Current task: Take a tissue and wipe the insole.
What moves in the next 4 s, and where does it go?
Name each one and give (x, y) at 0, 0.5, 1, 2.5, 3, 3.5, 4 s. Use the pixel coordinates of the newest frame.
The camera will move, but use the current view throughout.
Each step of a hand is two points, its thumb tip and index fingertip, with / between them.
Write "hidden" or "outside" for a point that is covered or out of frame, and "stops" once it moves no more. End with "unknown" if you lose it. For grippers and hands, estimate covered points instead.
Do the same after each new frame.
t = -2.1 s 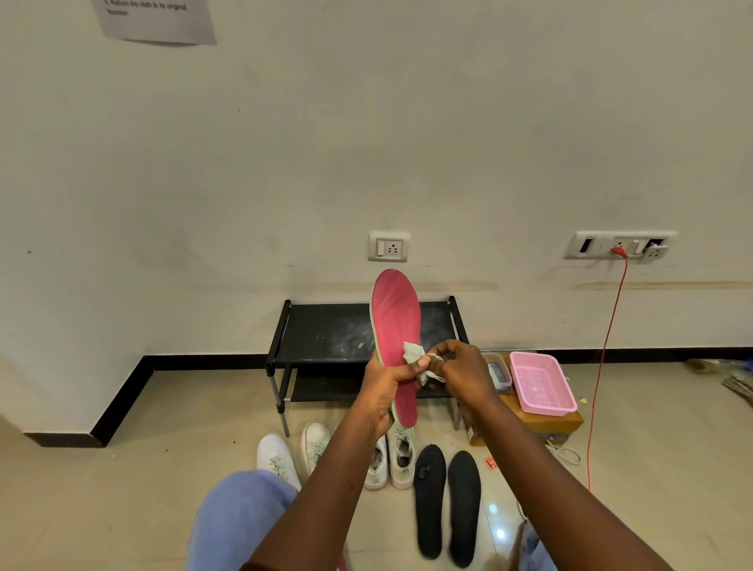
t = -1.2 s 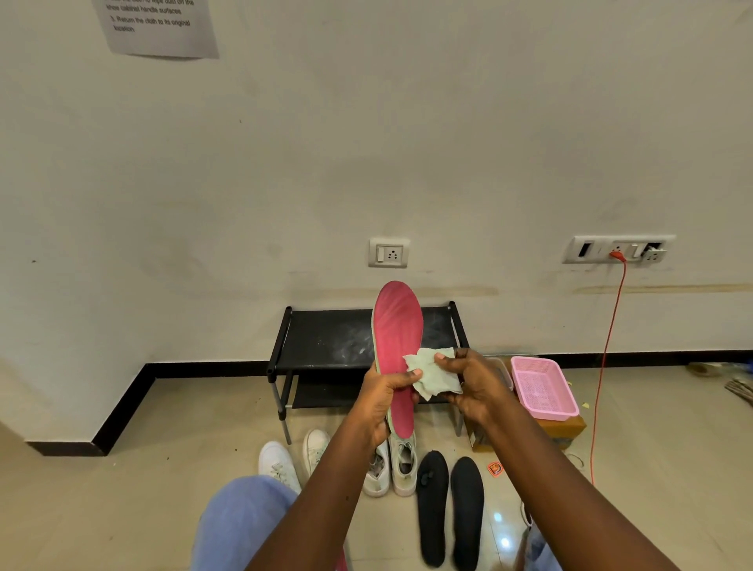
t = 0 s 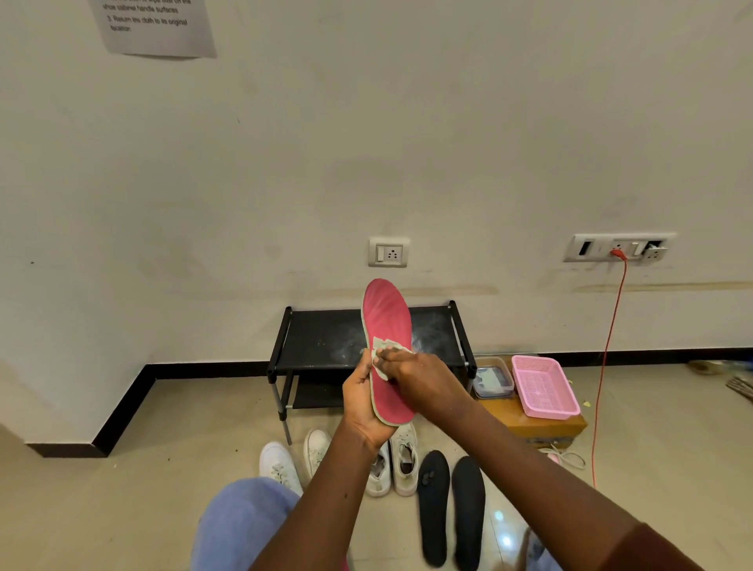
pink insole: (388, 351) (387, 354) (402, 362) (371, 351) (387, 365) (377, 363) (384, 374)
white tissue: (387, 354) (379, 388) (387, 347) (389, 371) (390, 348) (394, 415) (382, 420)
left hand: (374, 348)/(407, 348) (370, 346)/(407, 356) (395, 352)/(418, 349) (356, 353)/(403, 348) (373, 364)/(407, 356) (358, 359)/(400, 358) (369, 382)/(407, 377)
right hand: (389, 368)/(369, 353) (389, 412)/(369, 397) (390, 350)/(374, 333) (375, 382)/(370, 373) (391, 356)/(377, 336) (402, 430)/(380, 425) (388, 422)/(369, 412)

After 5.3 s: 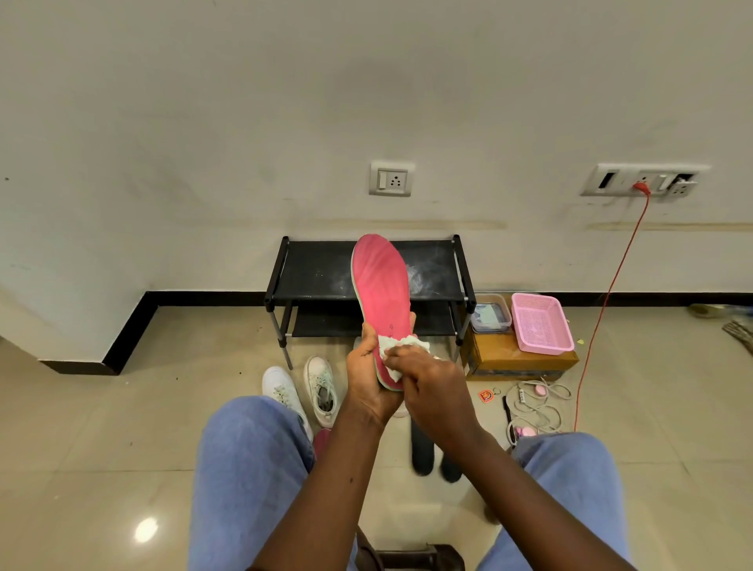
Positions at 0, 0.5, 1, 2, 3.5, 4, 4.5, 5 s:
pink insole: (385, 310) (383, 303) (394, 313) (367, 342) (409, 373) (415, 388) (407, 369) (417, 374)
white tissue: (399, 350) (396, 335) (406, 290) (387, 385) (393, 358) (402, 311) (396, 345) (405, 298)
left hand: (369, 320)/(406, 314) (370, 319)/(410, 316) (381, 325)/(399, 311) (343, 299)/(392, 302) (376, 319)/(420, 333) (402, 321)/(425, 325) (372, 301)/(422, 318) (398, 310)/(434, 320)
right hand: (390, 369)/(384, 364) (400, 357)/(391, 345) (417, 296)/(404, 286) (401, 389)/(376, 380) (397, 350)/(389, 346) (408, 299)/(400, 297) (397, 338)/(389, 328) (414, 293)/(410, 289)

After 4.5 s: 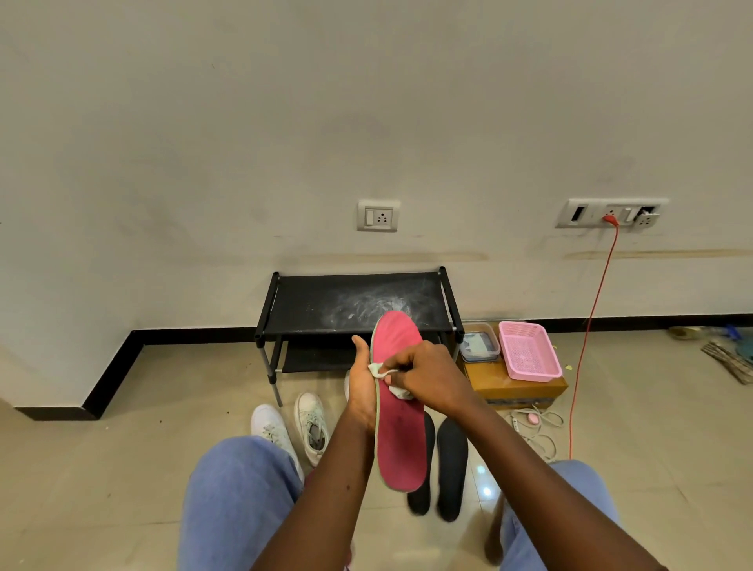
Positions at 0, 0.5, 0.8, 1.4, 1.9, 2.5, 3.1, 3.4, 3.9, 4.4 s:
pink insole: (399, 401) (408, 407) (407, 410) (404, 402) (410, 427) (419, 434) (404, 420) (408, 421) (409, 403) (413, 415)
white tissue: (387, 378) (394, 331) (394, 330) (397, 341) (398, 329) (400, 331) (394, 375) (399, 339) (402, 359) (404, 340)
left hand: (362, 335)/(411, 350) (388, 343)/(423, 352) (379, 341)/(422, 350) (374, 334)/(420, 348) (381, 339)/(429, 348) (396, 350)/(430, 357) (374, 345)/(415, 353) (377, 346)/(415, 348) (372, 340)/(408, 347) (399, 351)/(418, 352)
right hand: (388, 371)/(380, 361) (402, 326)/(398, 322) (402, 333)/(391, 322) (399, 336)/(393, 331) (409, 332)/(394, 325) (412, 331)/(401, 324) (403, 363)/(386, 365) (407, 334)/(396, 334) (410, 355)/(397, 357) (411, 336)/(405, 327)

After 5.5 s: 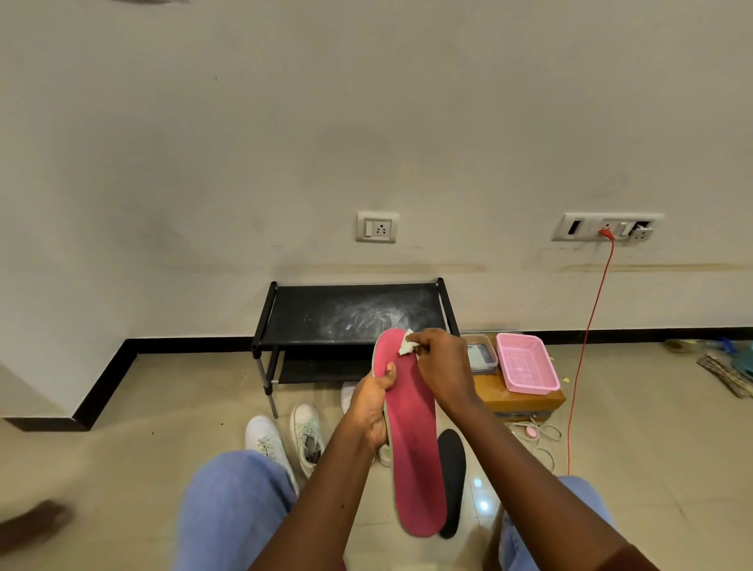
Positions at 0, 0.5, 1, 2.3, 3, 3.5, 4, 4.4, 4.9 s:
pink insole: (411, 431) (401, 410) (416, 435) (408, 414) (414, 423) (404, 416) (404, 414) (403, 418) (395, 400)
white tissue: (408, 344) (417, 372) (412, 348) (393, 367) (402, 328) (388, 381) (388, 352) (394, 321) (386, 389)
left hand: (398, 365)/(411, 368) (382, 352)/(390, 353) (399, 368)/(413, 371) (364, 340)/(418, 347) (390, 344)/(427, 345) (361, 332)/(417, 350) (399, 334)/(417, 336) (379, 331)/(421, 333) (357, 322)/(423, 343)
right hand: (425, 344)/(407, 335) (411, 373)/(410, 366) (426, 349)/(409, 346) (408, 364)/(386, 352) (406, 333)/(394, 317) (406, 380)/(378, 372) (390, 347)/(378, 346) (398, 325)/(389, 322) (390, 381)/(378, 378)

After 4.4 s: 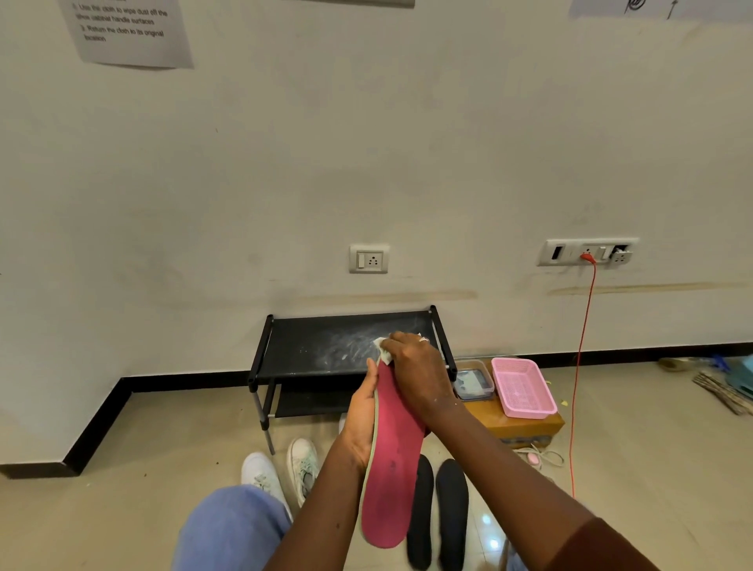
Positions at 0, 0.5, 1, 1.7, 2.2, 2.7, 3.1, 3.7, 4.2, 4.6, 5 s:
pink insole: (397, 444) (388, 427) (401, 427) (391, 426) (398, 428) (400, 439) (394, 422) (405, 438) (400, 434) (406, 434) (412, 440)
white tissue: (385, 348) (378, 415) (389, 356) (384, 402) (387, 381) (396, 344) (379, 390) (398, 353) (385, 385) (394, 366) (402, 351)
left hand: (371, 359)/(411, 360) (350, 351)/(413, 369) (380, 362)/(416, 367) (356, 358)/(411, 370) (372, 364)/(413, 369) (376, 374)/(413, 379) (354, 359)/(409, 368) (385, 369)/(420, 372) (368, 363)/(415, 377) (382, 369)/(418, 372) (391, 372)/(427, 380)
right hand: (389, 352)/(380, 350) (382, 406)/(370, 405) (397, 355)/(387, 344) (385, 399)/(372, 392) (392, 401)/(377, 381) (406, 339)/(395, 331) (386, 388)/(367, 385) (402, 356)/(391, 350) (387, 383)/(371, 376) (397, 361)/(388, 359) (419, 354)/(400, 353)

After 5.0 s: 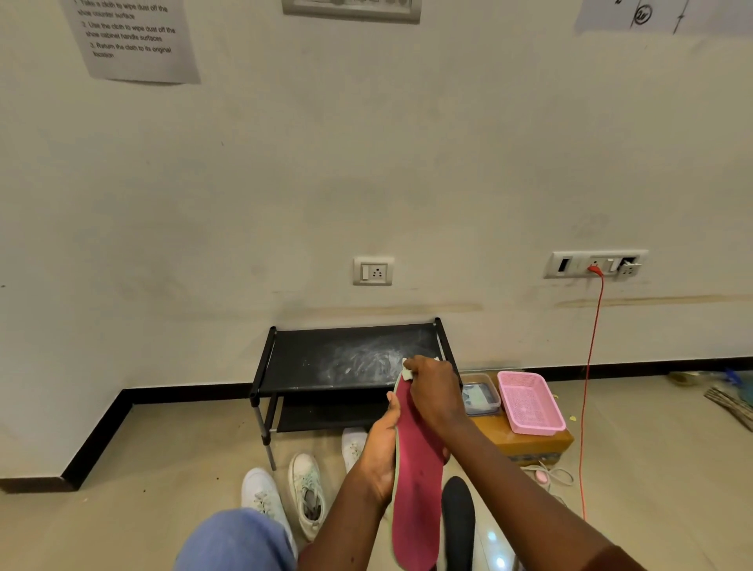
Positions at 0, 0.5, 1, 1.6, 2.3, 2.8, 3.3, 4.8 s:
pink insole: (419, 465) (415, 455) (410, 456) (414, 455) (411, 441) (412, 443) (406, 435) (403, 413)
white tissue: (407, 370) (418, 360) (393, 382) (412, 384) (414, 389) (393, 410) (402, 396) (385, 425)
left hand: (397, 393)/(433, 401) (390, 385)/(425, 392) (379, 387)/(417, 382) (388, 389)/(427, 391) (385, 380)/(425, 384) (377, 375)/(429, 392) (372, 375)/(419, 383) (369, 380)/(423, 386)
right hand: (425, 373)/(405, 371) (432, 363)/(416, 356) (393, 394)/(380, 383) (412, 377)/(405, 379) (413, 387)/(412, 391) (403, 397)/(383, 400) (403, 400)/(396, 389) (428, 439)/(417, 395)

